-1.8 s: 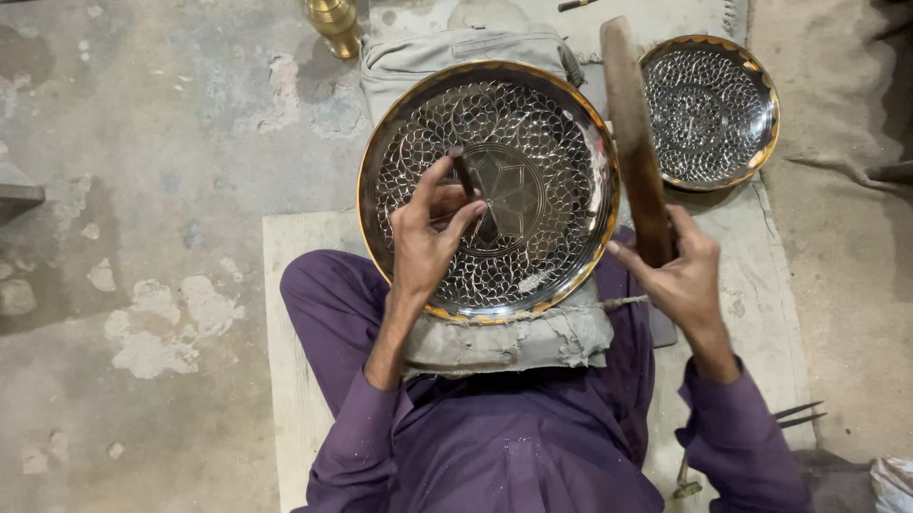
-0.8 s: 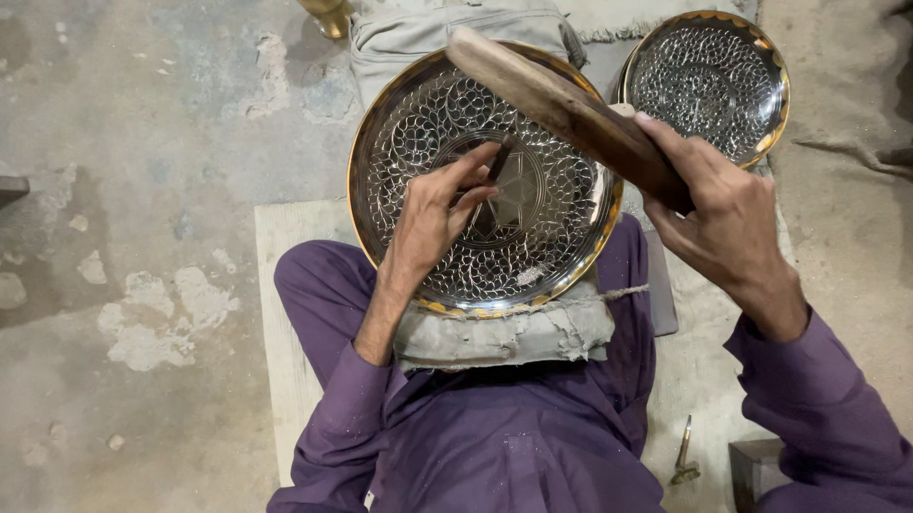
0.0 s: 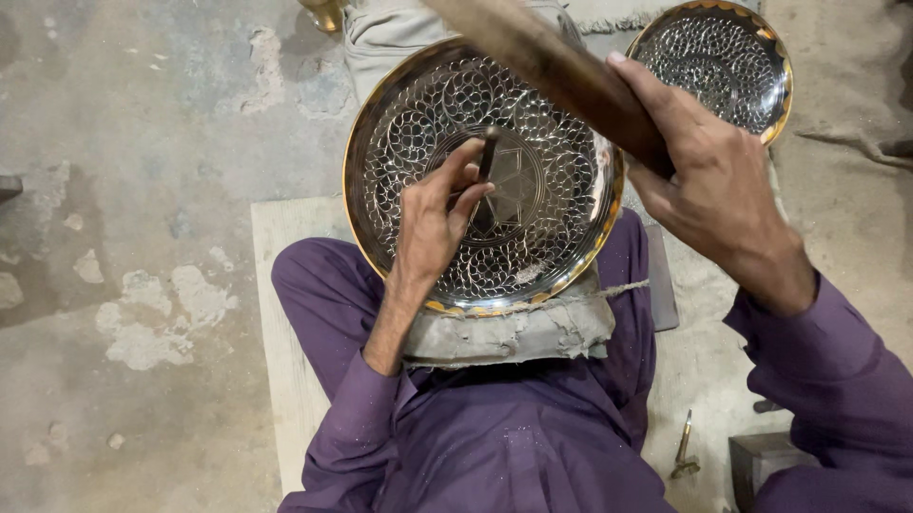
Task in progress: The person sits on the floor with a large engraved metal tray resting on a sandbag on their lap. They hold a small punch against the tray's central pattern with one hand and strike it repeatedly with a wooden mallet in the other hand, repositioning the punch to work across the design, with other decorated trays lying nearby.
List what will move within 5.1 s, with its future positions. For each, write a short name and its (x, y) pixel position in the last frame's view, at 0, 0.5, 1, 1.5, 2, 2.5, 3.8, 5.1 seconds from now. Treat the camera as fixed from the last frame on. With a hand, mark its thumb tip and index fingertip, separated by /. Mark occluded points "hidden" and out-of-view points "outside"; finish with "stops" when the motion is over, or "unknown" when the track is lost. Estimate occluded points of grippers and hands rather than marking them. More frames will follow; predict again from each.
long wooden mallet stick: (573, 83) (501, 87) (503, 86) (565, 115) (579, 84) (614, 94) (653, 165) (589, 128)
left hand: (487, 180)/(485, 140) (481, 187)/(464, 146) (482, 193)/(456, 149) (490, 177)/(482, 136) (491, 183)/(486, 139) (498, 187)/(507, 138) (486, 186)/(489, 139) (496, 196)/(497, 141)
right hand: (616, 139)/(624, 58) (604, 138)/(560, 48) (609, 157)/(583, 70) (643, 163)/(631, 103) (620, 145)/(623, 94) (642, 178)/(643, 142) (637, 237)/(650, 209) (625, 175)/(606, 127)

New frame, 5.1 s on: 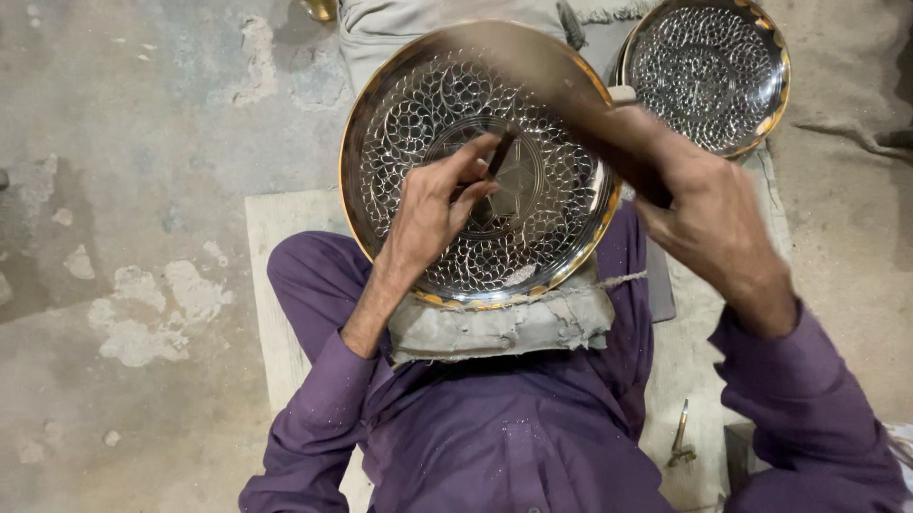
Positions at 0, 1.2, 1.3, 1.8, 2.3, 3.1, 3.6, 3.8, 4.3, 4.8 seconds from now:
long wooden mallet stick: (588, 118) (666, 193) (616, 196) (596, 239) (666, 206) (681, 267) (695, 152) (643, 134) (578, 100) (520, 125)
small dark metal punch: (495, 164) (524, 189) (532, 195) (523, 215) (520, 183) (534, 209) (518, 185) (514, 174) (494, 165) (463, 173)
left hand: (495, 187)/(495, 132) (500, 201)/(538, 167) (504, 208)/(545, 182) (496, 204)/(544, 207) (498, 200)/(533, 161) (505, 206)/(540, 195) (494, 199)/(528, 160) (487, 196)/(518, 150) (484, 189)/(486, 145) (476, 193)/(458, 154)
right hand: (624, 166)/(605, 117) (633, 219)/(651, 199) (623, 234)/(634, 205) (596, 223)/(621, 207) (629, 205)/(656, 201) (633, 206)/(653, 204) (629, 206)/(647, 186) (659, 193)/(669, 149) (643, 137)/(646, 104) (612, 136)/(611, 113)

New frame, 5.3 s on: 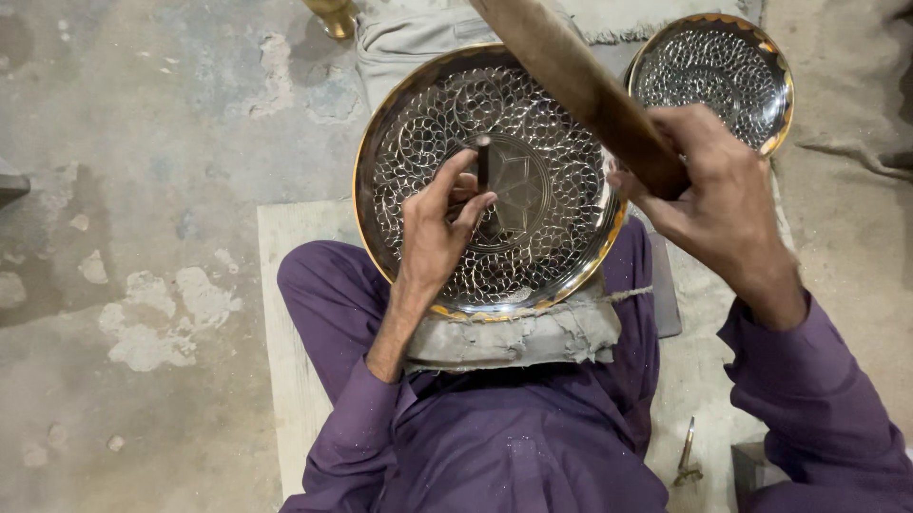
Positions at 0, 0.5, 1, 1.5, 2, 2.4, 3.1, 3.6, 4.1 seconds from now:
long wooden mallet stick: (592, 94) (559, 115) (597, 106) (605, 133) (621, 161) (608, 132) (578, 95) (589, 84) (559, 92)
small dark metal punch: (482, 174) (478, 184) (502, 173) (500, 174) (498, 175) (495, 176) (494, 178) (489, 182) (477, 189)
left hand: (491, 197)/(475, 154) (489, 204)/(464, 161) (497, 199)/(497, 149) (499, 198)/(501, 148) (493, 196)/(497, 150) (490, 199)/(489, 153) (492, 196)/(489, 158) (493, 201)/(483, 157) (492, 204)/(466, 166)
right hand: (616, 179)/(644, 129) (619, 171)/(604, 106) (644, 153)/(664, 102) (652, 144)/(648, 117) (677, 183)/(653, 145) (643, 165)/(640, 105) (623, 144)/(607, 103) (614, 138)/(608, 82) (624, 147)/(614, 78)

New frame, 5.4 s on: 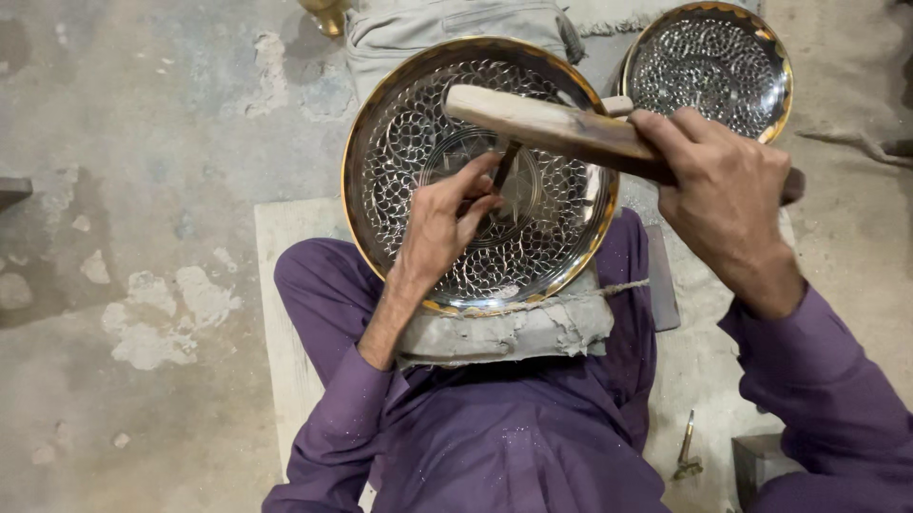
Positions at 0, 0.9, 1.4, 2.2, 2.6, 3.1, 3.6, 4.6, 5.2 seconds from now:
long wooden mallet stick: (606, 143) (619, 229) (666, 224) (637, 156) (663, 131) (618, 94) (669, 137) (630, 178) (600, 178)
small dark metal punch: (501, 175) (539, 206) (543, 207) (495, 169) (496, 171) (488, 168) (471, 166) (520, 198) (516, 189)
left hand: (498, 196)/(500, 151) (499, 204)/(541, 192) (509, 210)/(549, 194) (496, 188)/(498, 140) (497, 192)/(494, 143) (495, 182)/(487, 140) (479, 186)/(466, 142) (496, 217)/(530, 184) (489, 209)/(520, 165)
right hand: (658, 151)/(642, 119) (624, 244)/(640, 221) (636, 228)/(661, 214) (674, 206)/(676, 162) (663, 172)/(670, 109) (630, 139)/(623, 84) (669, 205)/(685, 145) (643, 247)/(668, 198) (638, 215)/(647, 167)

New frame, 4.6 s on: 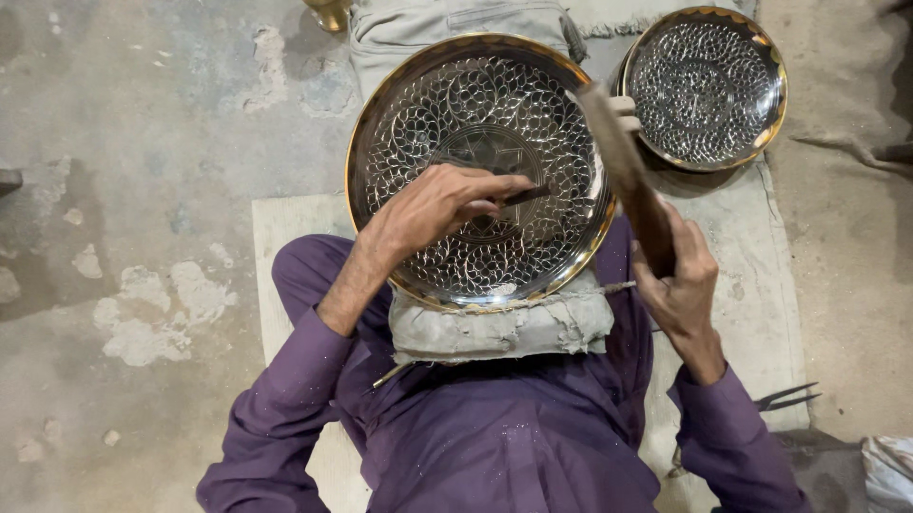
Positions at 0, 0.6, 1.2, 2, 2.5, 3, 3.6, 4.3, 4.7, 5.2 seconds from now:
long wooden mallet stick: (628, 178) (598, 178) (595, 103) (579, 167) (597, 134) (576, 146) (648, 134) (589, 149) (651, 173) (637, 250)
small dark metal punch: (519, 197) (516, 187) (479, 176) (495, 187) (496, 171) (498, 179) (508, 176) (511, 180) (518, 192) (529, 222)
left hand: (495, 216)/(530, 183) (489, 207)/(521, 164) (478, 198)/(475, 162) (485, 211)/(491, 169) (492, 195)/(496, 146) (497, 198)/(502, 152) (494, 202)/(504, 154) (494, 207)/(507, 159) (488, 214)/(526, 168) (503, 214)/(545, 204)
right hand: (640, 247)/(665, 199) (635, 215)/(645, 167) (643, 172)/(630, 115) (644, 213)/(633, 142) (640, 199)/(646, 136) (643, 169)/(631, 130) (651, 188)/(652, 123) (647, 200)/(642, 156) (622, 213)/(628, 203) (622, 236)/(625, 219)

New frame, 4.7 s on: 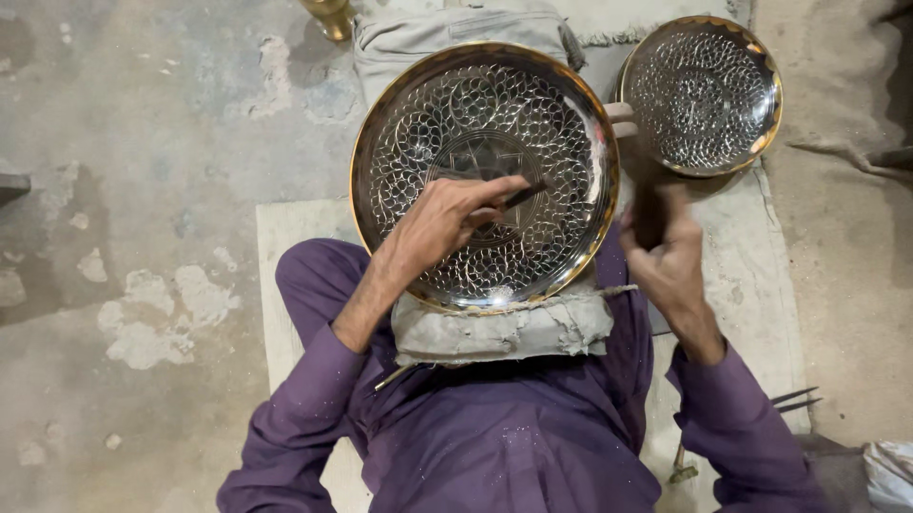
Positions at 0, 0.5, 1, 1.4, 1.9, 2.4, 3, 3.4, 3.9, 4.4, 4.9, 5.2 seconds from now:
long wooden mallet stick: (649, 178) (637, 254) (597, 239) (639, 281) (671, 135) (558, 139) (528, 126) (568, 126) (549, 129) (572, 146) (619, 206) (658, 292)
small dark metal punch: (519, 197) (530, 227) (521, 227) (526, 237) (475, 184) (467, 192) (475, 188) (492, 181) (484, 186) (497, 187) (537, 206) (535, 234)
left hand: (489, 218)/(526, 173) (504, 219)/(546, 209) (502, 222)/(542, 212) (494, 222)/(545, 222) (487, 205)/(469, 162) (487, 204)/(456, 166) (490, 205)/(467, 167) (491, 195)/(493, 165) (494, 207)/(481, 170) (501, 197)/(501, 161) (503, 215)/(546, 188) (507, 223)/(552, 224)
right hand: (622, 218)/(627, 208) (621, 240)/(625, 223) (616, 227)/(630, 219) (626, 216)/(641, 220) (651, 228)/(697, 169) (629, 182)/(626, 120) (600, 150)/(565, 92) (622, 156)/(612, 105) (627, 144)/(604, 100) (655, 157)/(626, 121) (652, 238)/(660, 213) (626, 247)/(640, 241)

